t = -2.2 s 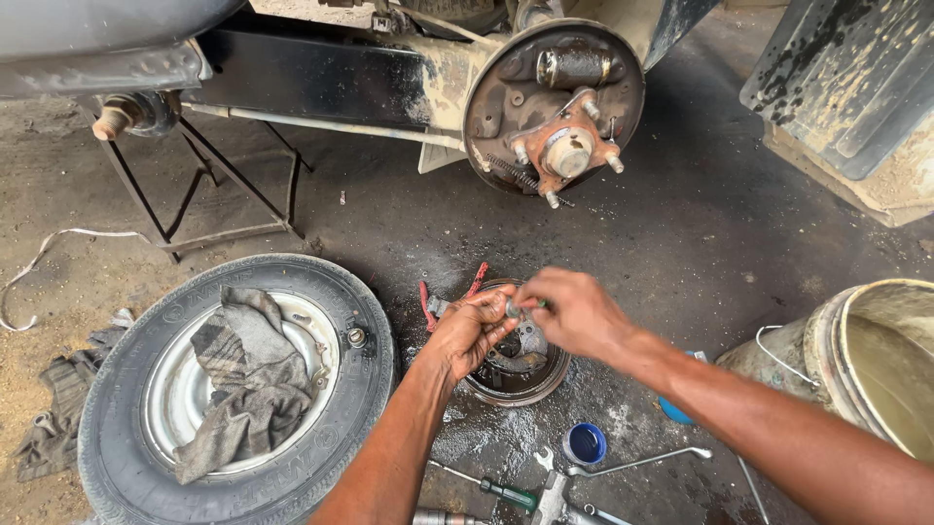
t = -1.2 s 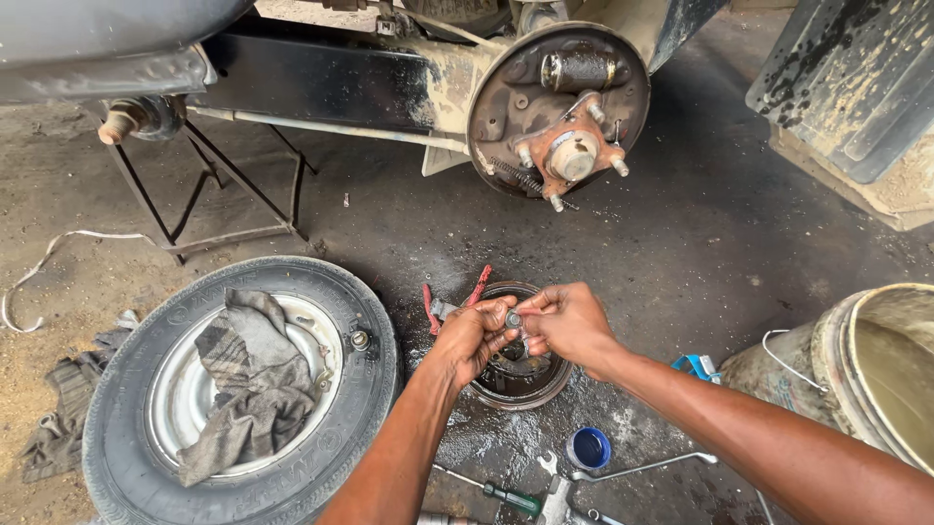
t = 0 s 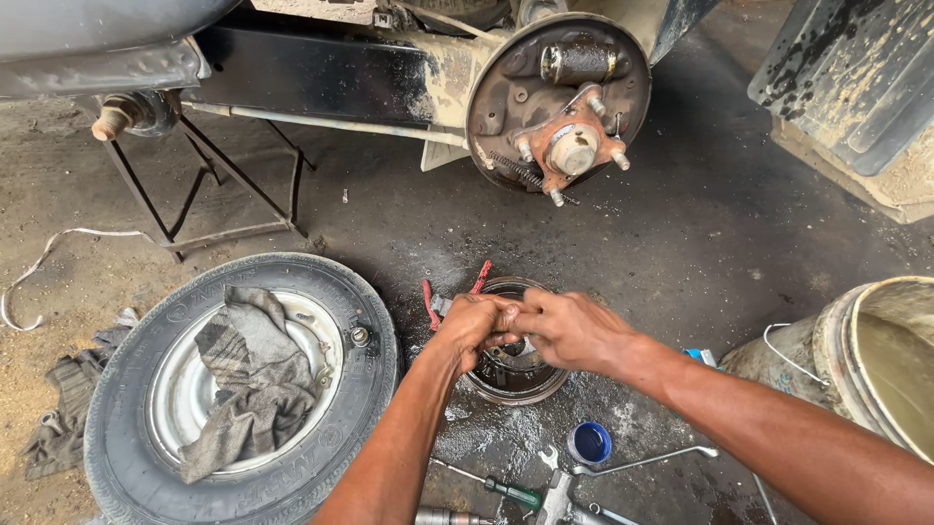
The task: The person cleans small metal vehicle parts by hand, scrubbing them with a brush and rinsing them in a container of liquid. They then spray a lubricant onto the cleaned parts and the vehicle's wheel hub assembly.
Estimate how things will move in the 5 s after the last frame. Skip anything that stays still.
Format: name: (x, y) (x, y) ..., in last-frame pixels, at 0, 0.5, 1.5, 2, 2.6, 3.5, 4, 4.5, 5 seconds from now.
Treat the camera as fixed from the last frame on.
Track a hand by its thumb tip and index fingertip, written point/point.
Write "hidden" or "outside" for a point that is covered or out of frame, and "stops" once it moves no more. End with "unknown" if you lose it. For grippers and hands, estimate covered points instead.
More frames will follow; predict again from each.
small metal brake piston: hidden (509, 306) (507, 320) (506, 327) (507, 321) (504, 317) hidden hidden hidden
piece of red sandpaper: hidden (528, 300) hidden hidden hidden (529, 299) (519, 304) (496, 315) (493, 314)
long silver ring wrench: (647, 459) (647, 459) (647, 459) (647, 459) (647, 459) (647, 459) (647, 459) (628, 466) (628, 460)
left hand: (512, 310)/(522, 309) (497, 300)/(508, 284) (510, 312)/(517, 307) (515, 309)/(516, 317) (513, 306)/(518, 310) (494, 303)/(505, 298) (508, 297)/(515, 301) (486, 310)/(488, 312) (479, 309)/(485, 314)
right hand: (540, 334)/(514, 325) (520, 306)/(520, 300) (536, 339)/(519, 336) (541, 345)/(519, 343) (534, 330)/(516, 326) (533, 308)/(521, 295) (550, 296)/(551, 298) (654, 465)/(645, 452) (646, 455)/(635, 445)

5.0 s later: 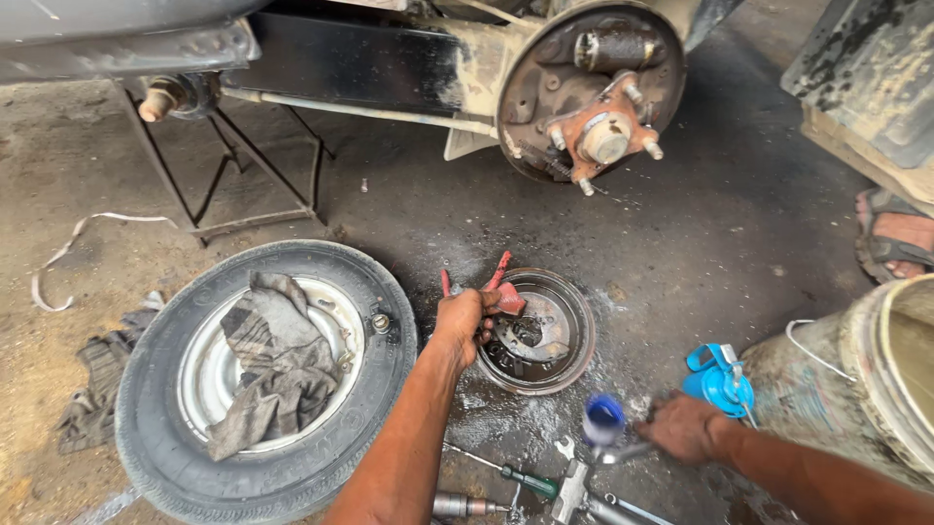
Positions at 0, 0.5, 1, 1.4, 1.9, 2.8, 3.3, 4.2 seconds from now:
small metal brake piston: hidden hidden hidden hidden hidden (525, 304) (507, 287) hidden
piece of red sandpaper: (509, 299) (512, 297) (511, 292) (542, 291) (554, 285) (539, 283) (531, 284) (546, 264)
long silver ring wrench: (642, 445) (659, 360) (731, 237) (795, 254) (795, 254) (795, 254) hidden hidden
left hand: (495, 294)/(501, 298) (498, 293)/(504, 294) (497, 288)/(505, 290) (529, 287)/(538, 286) (521, 283)/(529, 282) (512, 299)/(524, 297) (500, 285)/(512, 284) (499, 279)/(513, 273)
right hand: (659, 441)/(648, 432) (652, 357)/(639, 360) (736, 255)/(716, 227) (600, 262)/(613, 261) (547, 290)/(539, 278) (523, 285)/(523, 290) (515, 292)/(518, 294) (536, 277)/(536, 269)

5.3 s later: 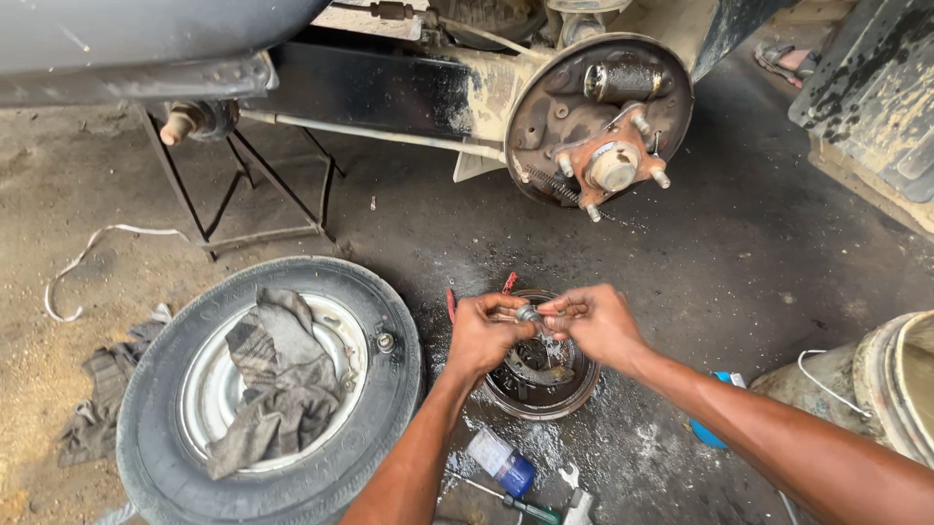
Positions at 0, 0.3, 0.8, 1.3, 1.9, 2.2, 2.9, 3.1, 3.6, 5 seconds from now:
small metal brake piston: (527, 314) (524, 314) (521, 309) (523, 326) (532, 331) (530, 335) (526, 318) stops
left hand: (535, 330)/(528, 309) (529, 335)/(525, 314) (527, 326)/(521, 305) (537, 341)/(532, 322) (542, 346)/(533, 322) (545, 352)/(530, 335) (540, 330)/(526, 315) (538, 340)/(525, 325) (546, 336)/(526, 321) (535, 337)/(526, 324)
right hand: (544, 317)/(535, 308) (548, 317)/(536, 308) (548, 312)/(541, 300) (537, 329)/(526, 323) (546, 329)/(538, 322) (558, 331)/(542, 330) (541, 312)/(534, 308) (549, 320)/(537, 314) (547, 315)/(540, 313) (558, 324)/(538, 321)

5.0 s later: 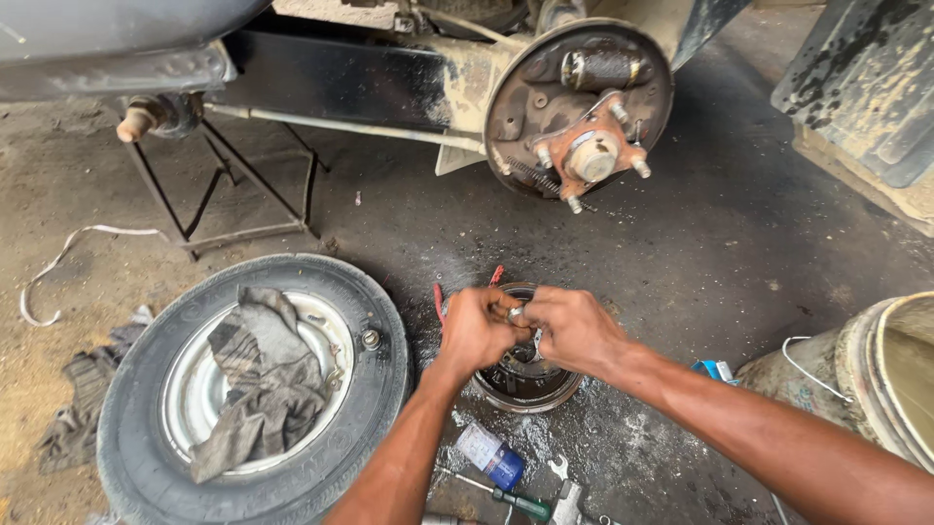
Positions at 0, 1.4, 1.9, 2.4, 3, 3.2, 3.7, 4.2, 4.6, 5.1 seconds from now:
left hand: (524, 333)/(515, 320) (539, 337)/(522, 324) (540, 339)/(524, 320) (539, 331)/(519, 298) (520, 328)/(531, 308) (526, 329)/(533, 310) (516, 340)/(527, 319) (519, 332)/(529, 307) (537, 329)/(530, 308) (536, 333)/(519, 306)
right hand: (547, 320)/(527, 317) (549, 324)/(530, 315) (548, 323)/(530, 319) (535, 307)/(530, 300) (541, 311)/(530, 306) (557, 318)/(542, 313) (553, 333)/(533, 324) (561, 334)/(542, 325) (548, 312)/(538, 310) (553, 318)/(535, 316)

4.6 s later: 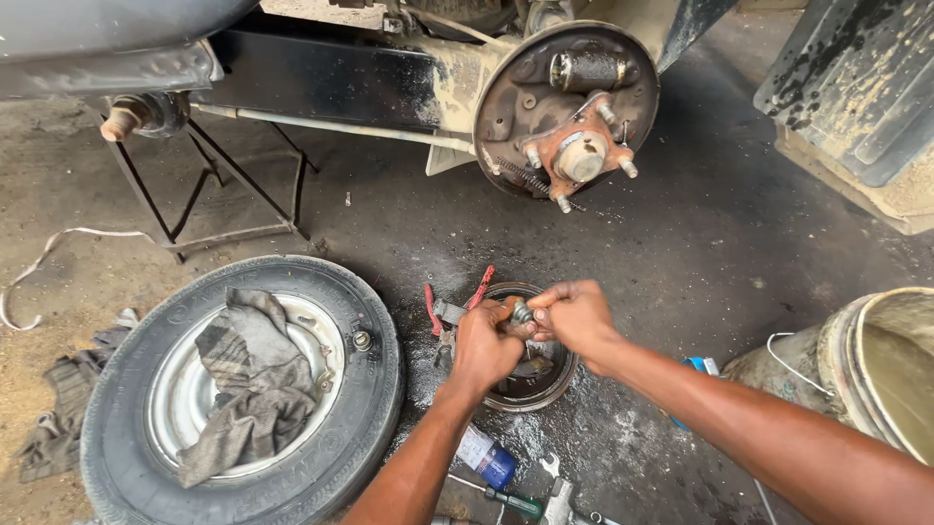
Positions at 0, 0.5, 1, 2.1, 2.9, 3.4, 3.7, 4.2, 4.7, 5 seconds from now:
small metal brake piston: (521, 312) (516, 317) (515, 321) (522, 321) (514, 315) (508, 318) (512, 321) (510, 307) (504, 295) (509, 296)
right hand: (540, 308)/(529, 306) (545, 314)/(527, 312) (555, 322)/(531, 322) (547, 318)/(530, 311) (545, 311)/(522, 308) (535, 328)/(517, 316) (536, 316)/(518, 309) (536, 304)/(521, 298) (542, 297)/(518, 292) (522, 295)/(515, 285)

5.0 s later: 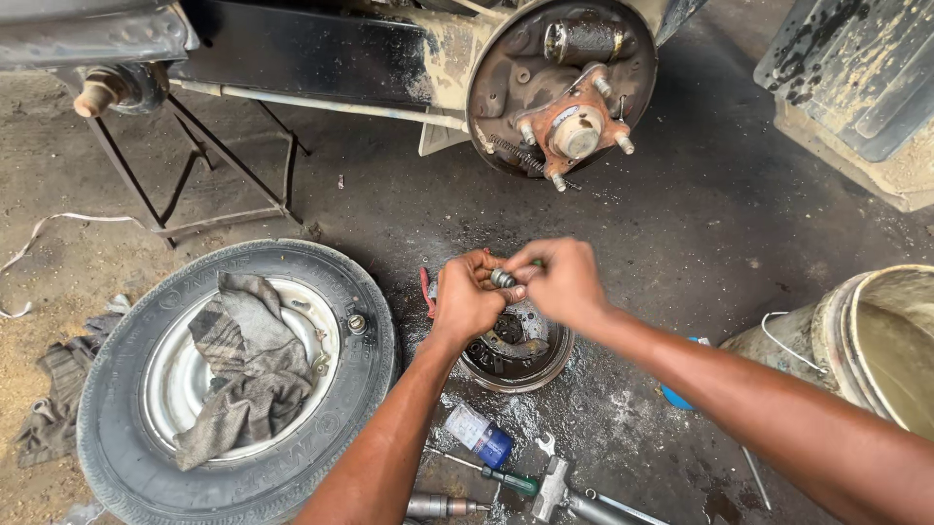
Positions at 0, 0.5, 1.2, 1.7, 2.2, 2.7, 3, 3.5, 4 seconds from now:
small metal brake piston: (502, 277) (494, 292) (474, 319) (437, 333) (464, 335) (519, 356) (552, 367) (549, 341) hidden
piece of red sandpaper: hidden hidden (580, 337) (592, 380) stops
blue and white plastic cup: (479, 435) (479, 435) (479, 435) (479, 435) (540, 400) (620, 409) (639, 384) (864, 314) (870, 364)
left hand: (522, 292)/(509, 273) (514, 306)/(506, 288) (460, 305)/(484, 312) (432, 320)/(453, 328) (463, 321)/(476, 331) (551, 340)/(551, 366) (560, 351)/(558, 359) (560, 329)/(565, 330) (567, 296)/(570, 300)
right hand: (515, 276)/(507, 265) (526, 292)/(505, 285) (574, 344)/(584, 354) (475, 431)/(445, 395) (566, 402)/(561, 392) (578, 373)/(570, 370) (606, 345)/(591, 344) (913, 276)/(900, 271) (877, 321)/(883, 334)

